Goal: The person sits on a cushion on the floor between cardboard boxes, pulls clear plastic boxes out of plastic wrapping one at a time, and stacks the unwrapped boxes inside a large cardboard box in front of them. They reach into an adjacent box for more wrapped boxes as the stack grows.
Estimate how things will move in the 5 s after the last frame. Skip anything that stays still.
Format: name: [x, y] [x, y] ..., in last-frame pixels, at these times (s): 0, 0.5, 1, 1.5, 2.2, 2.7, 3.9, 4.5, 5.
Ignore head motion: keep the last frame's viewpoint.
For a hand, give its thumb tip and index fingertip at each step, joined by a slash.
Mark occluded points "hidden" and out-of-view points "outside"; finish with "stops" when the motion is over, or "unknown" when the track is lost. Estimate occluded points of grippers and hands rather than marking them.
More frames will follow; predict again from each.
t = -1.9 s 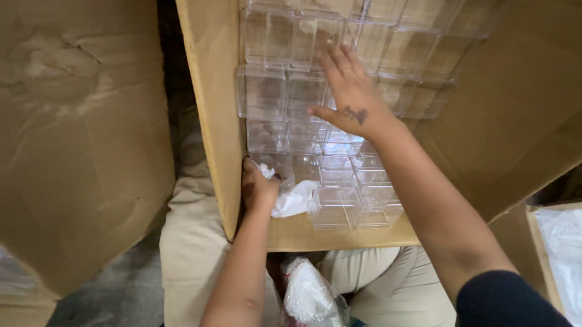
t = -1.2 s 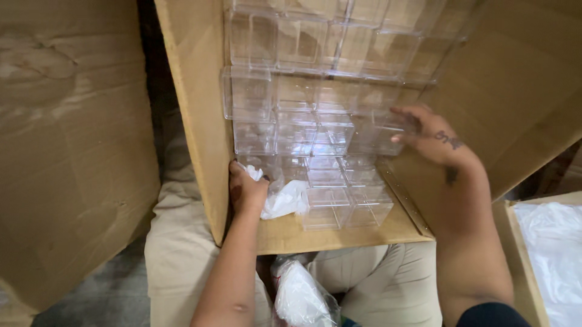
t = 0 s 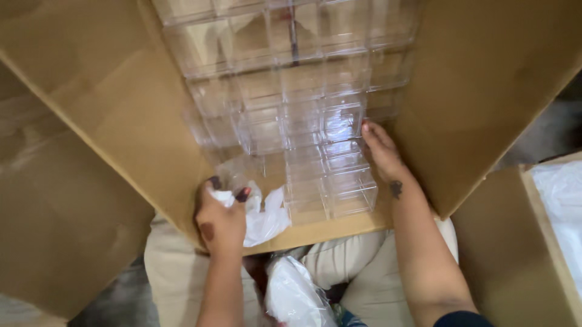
crumpled white plastic wrapping: [261, 214] [281, 195] [236, 179] [253, 176] [261, 196] [260, 192] [258, 212] [259, 243] [265, 253]
clear plastic box: [344, 120] [339, 117] [339, 117] [339, 117] [347, 123] [350, 125] stops
clear plastic box: [211, 127] [211, 127] [231, 139] [249, 119] [228, 134] stops
left hand: [246, 195]/[216, 184] [272, 160]/[266, 137] [228, 165]/[210, 133] [246, 142]/[211, 110] [247, 151]/[226, 133] [260, 150]/[232, 130] [240, 182]/[232, 153] [236, 212]/[235, 195] [244, 227]/[238, 201]
right hand: [365, 128]/[358, 123] [365, 130]/[358, 127] [363, 130]/[359, 128] [362, 125]/[360, 121] [355, 133]/[369, 106] [341, 147]/[367, 109] [390, 118]/[373, 109] [399, 116]/[394, 108] [245, 237]/[236, 229]

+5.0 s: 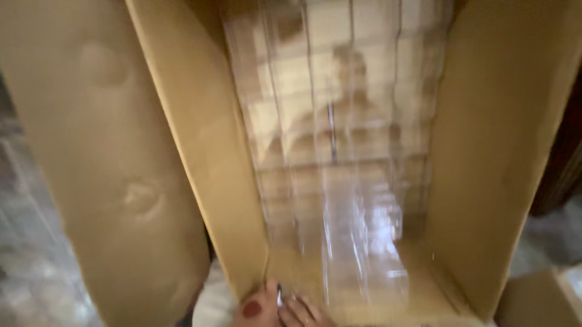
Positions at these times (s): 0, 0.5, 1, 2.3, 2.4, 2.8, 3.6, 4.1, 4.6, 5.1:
clear plastic box: hidden [308, 292] [310, 323] outside outside outside outside outside outside outside
left hand: [278, 307]/[275, 278] [292, 277]/[287, 265] [277, 311]/[320, 309] outside outside outside/[336, 314] outside/[343, 316] outside/[337, 312] outside/[338, 310] outside/[339, 313]
right hand: [278, 315]/[271, 304] [335, 258]/[327, 246] outside/[333, 309] outside/[386, 294] outside/[391, 293] outside/[362, 317] outside/[367, 322] outside/[372, 323] outside/[366, 321] outside/[371, 323]

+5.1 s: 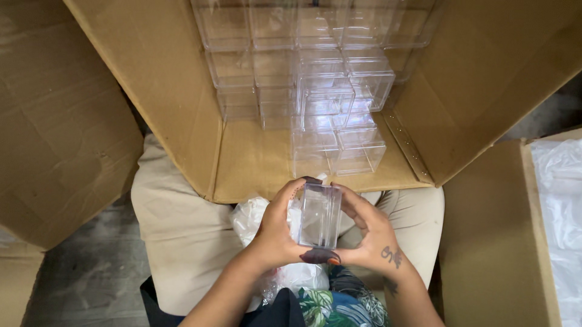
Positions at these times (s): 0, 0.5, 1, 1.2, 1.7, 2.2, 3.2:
crumpled white plastic wrapping: [253, 218] [252, 217] [253, 214] [270, 175] [268, 184] [259, 183] [258, 179]
clear plastic box: [319, 216] [320, 216] [326, 204] [405, 125] [369, 110] stops
left hand: [330, 258]/[307, 181] [333, 260]/[311, 181] [325, 247]/[308, 173] [263, 147]/[255, 125] [272, 154]/[256, 143] [259, 139]/[240, 116] [263, 121]/[234, 104]
right hand: [326, 254]/[337, 188] [329, 255]/[337, 188] [331, 234]/[359, 166] [364, 149]/[428, 112] [399, 108]/[399, 99] [396, 92]/[369, 92] [393, 87]/[362, 86]

